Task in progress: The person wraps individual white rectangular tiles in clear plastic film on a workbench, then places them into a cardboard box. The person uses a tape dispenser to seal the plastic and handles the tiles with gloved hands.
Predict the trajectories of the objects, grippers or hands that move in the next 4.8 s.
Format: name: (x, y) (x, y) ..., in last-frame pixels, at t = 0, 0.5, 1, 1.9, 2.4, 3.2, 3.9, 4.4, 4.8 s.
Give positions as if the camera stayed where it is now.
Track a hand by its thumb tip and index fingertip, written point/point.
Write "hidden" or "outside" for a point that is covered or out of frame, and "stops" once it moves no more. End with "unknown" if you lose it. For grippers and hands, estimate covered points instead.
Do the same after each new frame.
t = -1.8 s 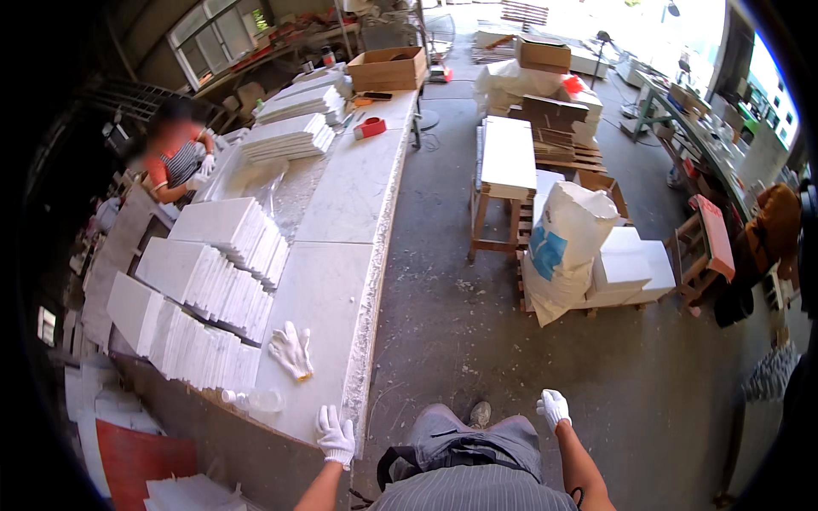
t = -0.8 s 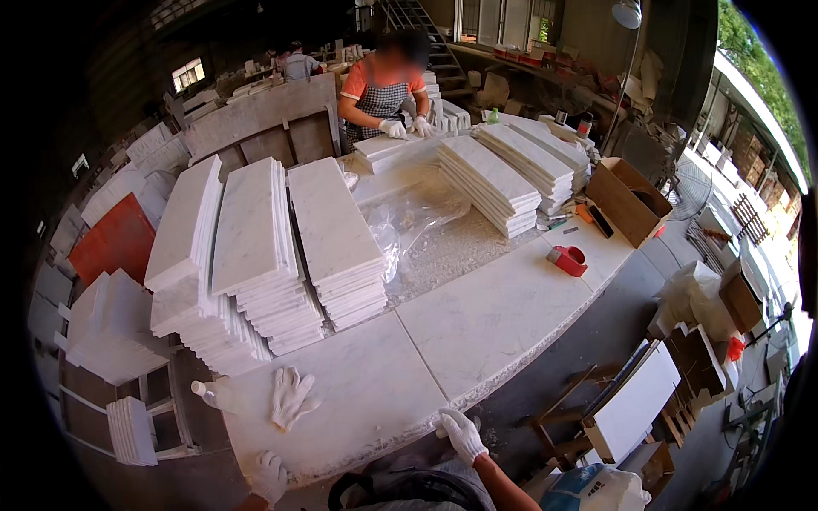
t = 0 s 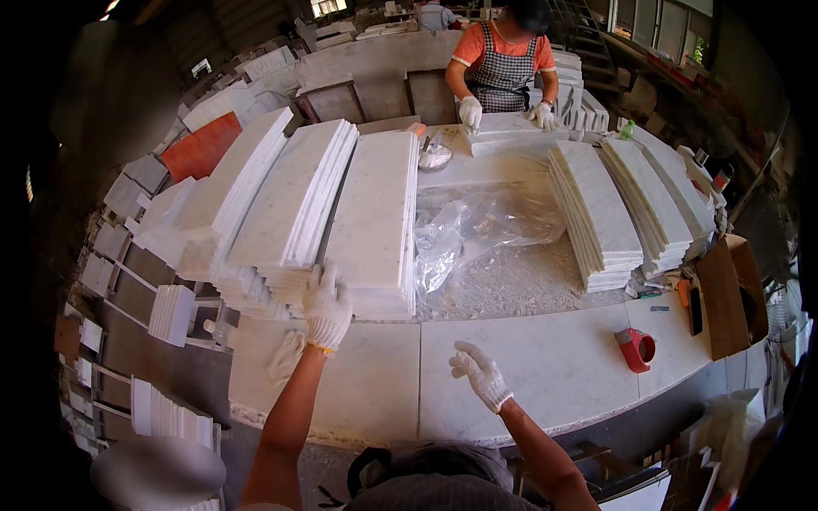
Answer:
white rectangular marble tile: (374, 208) (399, 203) (420, 197) (545, 379) (524, 373) stops
clear plastic film sheet: (441, 243) (441, 243) (441, 243) (441, 243) (441, 243) (443, 233) (473, 294) (484, 319) (498, 337)
left hand: (341, 287)/(331, 265) (382, 297)/(378, 276) (371, 288)/(370, 268) (474, 378)/(481, 370) (466, 395)/(471, 392) (449, 252)/(433, 241) (522, 348)/(521, 343) (528, 358)/(524, 346) (534, 353)/(528, 347)
right hand: (458, 355)/(456, 346) (424, 272)/(425, 267) (464, 246)/(463, 235) (630, 379)/(620, 381) (592, 349)/(602, 354) (554, 366)/(552, 364) (552, 350)/(546, 344) (530, 339)/(527, 344) (535, 341)/(530, 354)

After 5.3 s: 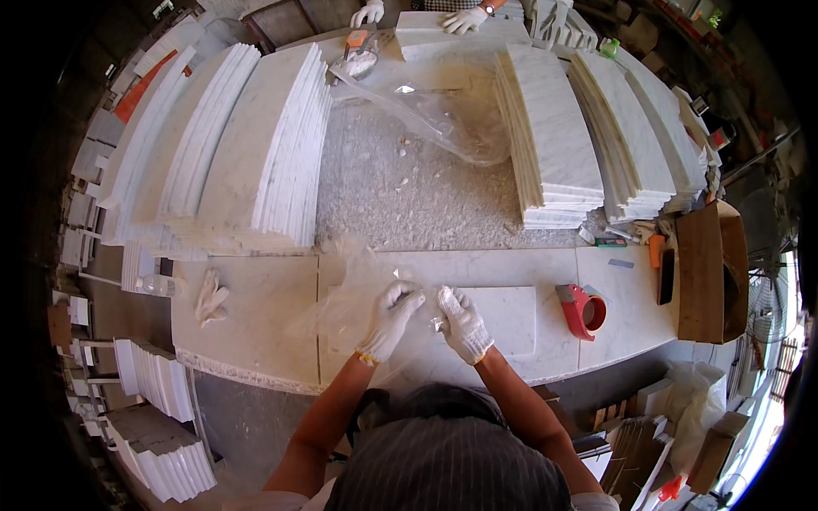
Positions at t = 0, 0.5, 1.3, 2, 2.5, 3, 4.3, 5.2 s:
clear plastic film sheet: (364, 300) (375, 295) (433, 304) (443, 328) (446, 347) (439, 349) stops
clear plastic film sheet: hidden hidden (285, 308) (316, 319) (323, 149) (303, 166) (327, 147) (329, 160)
left hand: (419, 296)/(420, 295) (400, 283)/(403, 280) (243, 280)/(252, 280) (331, 273)/(334, 276) (344, 88)/(348, 90) (387, 139)/(379, 128) (349, 216)/(341, 195) (378, 239)/(363, 202)
right hand: (439, 292)/(430, 300) (445, 291)/(437, 296) (573, 291)/(571, 295) (550, 303)/(553, 295) (512, 335)/(514, 338) (511, 346)/(514, 353) (515, 342)/(515, 344) (512, 339)/(511, 339)

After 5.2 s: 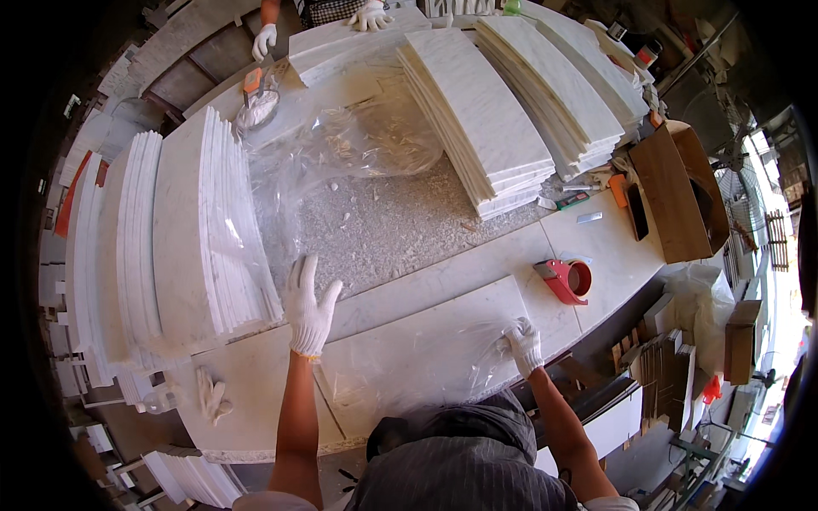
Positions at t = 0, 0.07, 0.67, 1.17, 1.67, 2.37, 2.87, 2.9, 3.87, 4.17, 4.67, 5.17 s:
clear plastic film sheet: (437, 367) (435, 366) (437, 374) (462, 373) (458, 407) (451, 376) (458, 368) (459, 367) (454, 364) (450, 363) (452, 361) (463, 368)
left hand: (340, 287)/(309, 256) (368, 332)/(340, 286) (412, 338)/(407, 330) (503, 289)/(508, 274) (460, 392)/(449, 368) (438, 302)/(435, 300) (450, 308)/(445, 304) (451, 308)/(446, 305) (478, 349)/(478, 329) (484, 345)/(473, 319) (491, 347)/(483, 322) (498, 349)/(496, 327)
right hand: (506, 329)/(506, 329) (507, 326)/(506, 330) (505, 335)/(498, 333) (500, 389)/(494, 388) (501, 390)/(495, 382) (518, 380)/(512, 387) (461, 387)/(484, 354) (456, 381)/(480, 346) (523, 295)/(524, 300) (543, 341)/(543, 328) (515, 383)/(517, 385) (488, 406)/(492, 393)

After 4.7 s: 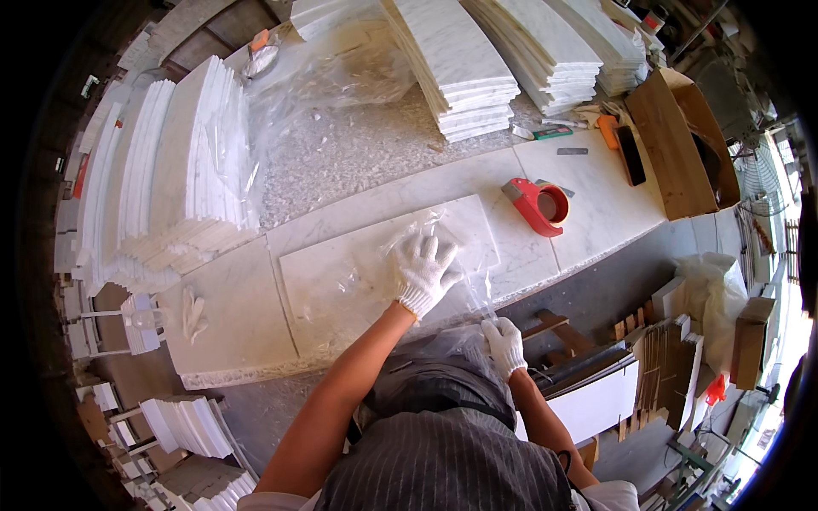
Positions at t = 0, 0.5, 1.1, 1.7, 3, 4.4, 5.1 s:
clear plastic film sheet: (415, 287) (419, 288) (397, 285) (384, 282) stops
left hand: (459, 277)/(451, 248) (465, 280)/(466, 257) (333, 259)/(325, 238) (332, 298)/(316, 288) (296, 288)/(304, 311) (333, 297)/(316, 290) (310, 286)/(287, 274)
right hand: (484, 322)/(487, 327) (436, 329)/(440, 313) (463, 247)/(469, 223) (470, 247)/(475, 222) stops

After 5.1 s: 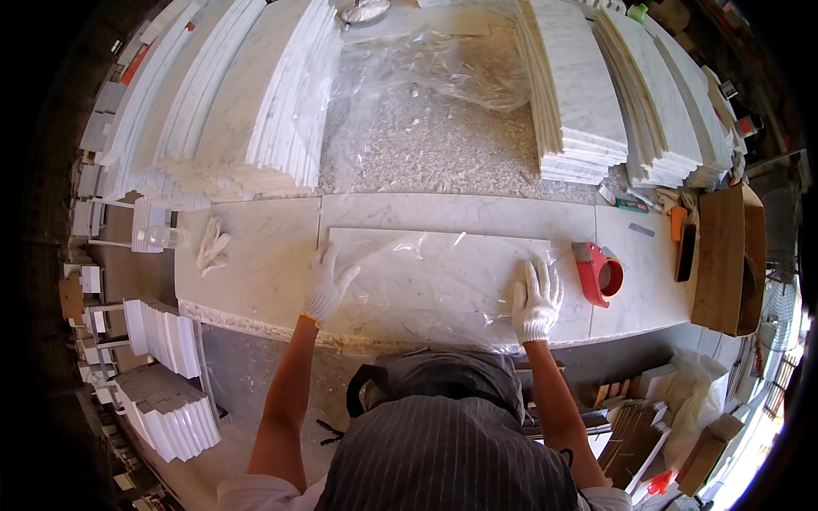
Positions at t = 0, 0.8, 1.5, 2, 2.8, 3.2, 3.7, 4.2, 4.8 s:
clear plastic film sheet: (428, 289) (429, 296) (425, 301) (426, 302) (441, 300) (440, 300) stops
left hand: (352, 266)/(332, 245) (336, 282)/(330, 290) (330, 292)/(322, 299) (326, 290)/(320, 295) (495, 301)/(506, 279) (494, 314)/(505, 290) (508, 288)/(515, 274) (473, 291)/(482, 271) (462, 287)/(471, 265)
right hand: (521, 286)/(531, 266) (515, 284)/(524, 264) (512, 296)/(521, 275) (513, 302)/(523, 281) (531, 325)/(549, 317) (544, 329)/(549, 325) (480, 337)/(479, 324) (521, 279)/(538, 258) (546, 270)/(553, 271)

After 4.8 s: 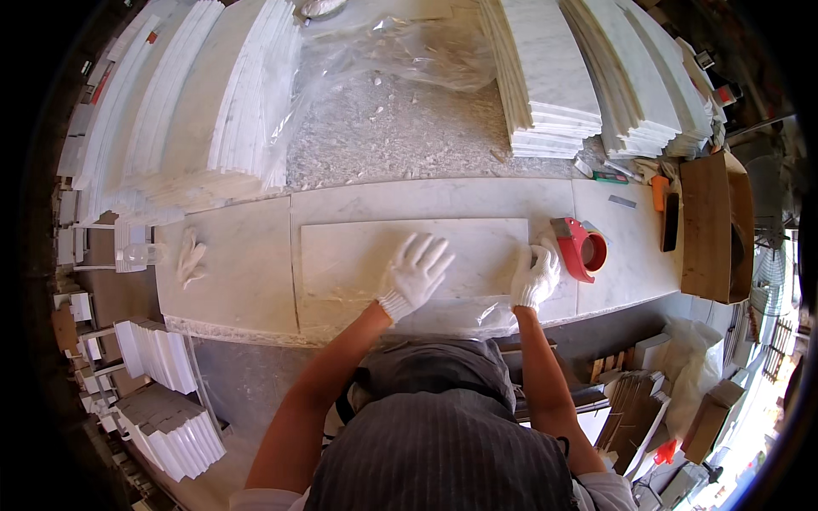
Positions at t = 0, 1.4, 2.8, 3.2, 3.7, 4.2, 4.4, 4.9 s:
left hand: (440, 274)/(447, 251) (316, 258)/(304, 238) (311, 322)/(304, 323) (373, 293)/(363, 270) (457, 277)/(463, 255) (469, 275)/(477, 254) stops
right hand: (526, 250)/(533, 250) (512, 251)/(527, 227) (510, 261)/(529, 241) (511, 262)/(529, 241) (515, 260)/(538, 252) (526, 258)/(532, 261) (528, 257)/(535, 259) (477, 274)/(488, 255)

